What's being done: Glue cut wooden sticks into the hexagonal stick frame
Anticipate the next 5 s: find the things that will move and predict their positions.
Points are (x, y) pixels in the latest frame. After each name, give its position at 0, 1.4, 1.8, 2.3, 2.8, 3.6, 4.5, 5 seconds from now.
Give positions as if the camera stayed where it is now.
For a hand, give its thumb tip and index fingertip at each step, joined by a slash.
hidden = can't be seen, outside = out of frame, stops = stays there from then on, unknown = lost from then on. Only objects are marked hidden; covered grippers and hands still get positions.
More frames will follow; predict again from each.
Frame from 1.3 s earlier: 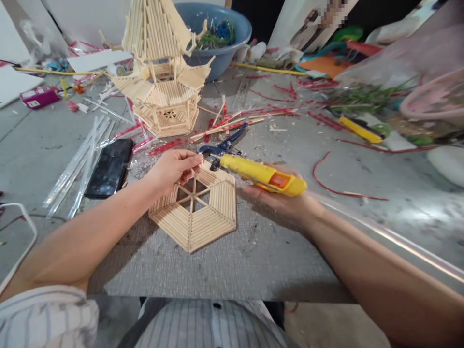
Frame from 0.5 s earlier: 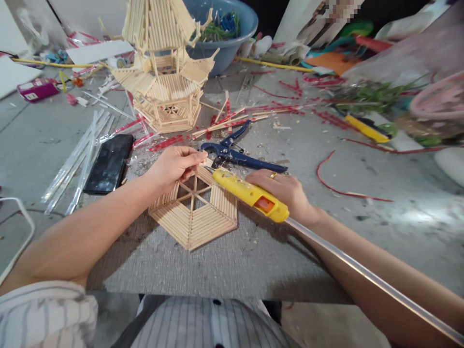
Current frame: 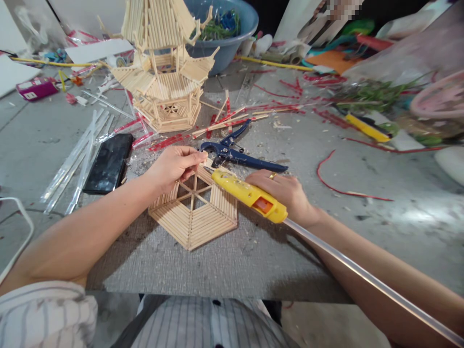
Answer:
yellow hot glue gun: (251, 195) (264, 183) (274, 164) (273, 164) (274, 163) (274, 163) (322, 128) (317, 133)
short cut wooden stick: (204, 160) (206, 159) (212, 163) (212, 162) (212, 162) (211, 162) (210, 188) (205, 204)
left hand: (208, 155)/(201, 164) (208, 157)/(202, 165) (215, 169)/(209, 174) (214, 168)/(209, 174) (214, 169)/(209, 174) (213, 169)/(209, 174) (206, 192)/(201, 195) (204, 206)/(200, 209)
right hand: (248, 194)/(243, 192) (244, 190)/(253, 189) (267, 174)/(258, 186) (266, 173)/(260, 185) (266, 173)/(262, 185) (265, 174)/(262, 184) (293, 136)/(297, 140) (291, 142)/(296, 144)

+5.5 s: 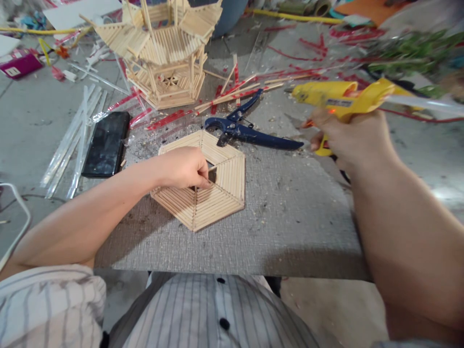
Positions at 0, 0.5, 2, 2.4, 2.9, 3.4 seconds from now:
yellow hot glue gun: (338, 100) (337, 100) (332, 103) stops

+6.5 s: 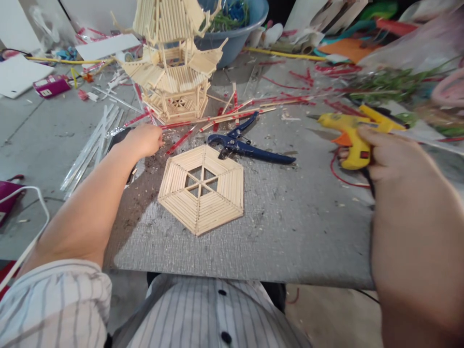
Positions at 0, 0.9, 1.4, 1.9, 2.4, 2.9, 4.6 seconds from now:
short cut wooden stick: hidden (213, 177) (216, 181) (213, 181) (203, 185) (205, 173) (207, 189)
left hand: (163, 143)/(160, 144) (211, 181)/(213, 183) (218, 178)/(215, 183) (213, 177)/(211, 180) (205, 182)/(204, 186) (204, 179)/(215, 172) (196, 191)/(203, 199)

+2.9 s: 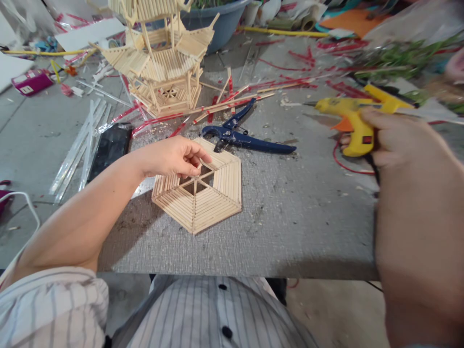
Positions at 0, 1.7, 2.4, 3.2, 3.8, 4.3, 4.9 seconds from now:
short cut wooden stick: (199, 169) (203, 186) (205, 181) (208, 183) (205, 184) (204, 182) (204, 188)
left hand: (198, 175)/(210, 167) (190, 189)/(198, 196) (204, 187)/(209, 184) (200, 187)/(206, 193) (200, 188)/(206, 190) (197, 185)/(206, 190) (194, 186)/(209, 196)

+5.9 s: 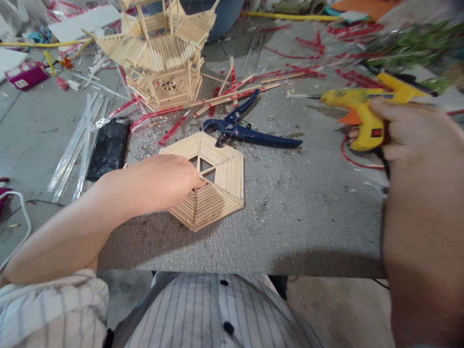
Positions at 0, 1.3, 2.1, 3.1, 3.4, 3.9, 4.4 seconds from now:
left hand: (185, 187)/(199, 193) (188, 189)/(191, 200) (189, 191)/(190, 199) (203, 182)/(205, 182) (203, 183)/(204, 184) (201, 183)/(204, 185) (199, 184)/(206, 184)

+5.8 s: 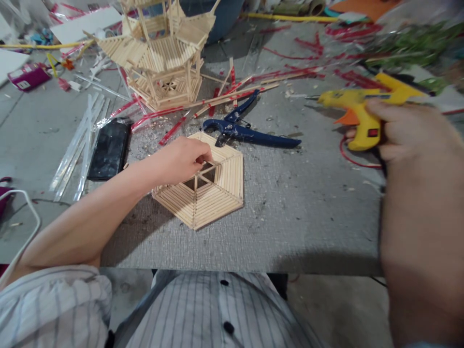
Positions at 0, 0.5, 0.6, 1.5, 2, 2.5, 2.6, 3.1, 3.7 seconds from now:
short cut wooden stick: (204, 164) (204, 164) (203, 163) (203, 186) stops
left hand: (199, 164)/(208, 166) (198, 165)/(198, 170) (200, 166)/(198, 170) (203, 184)/(199, 189) stops

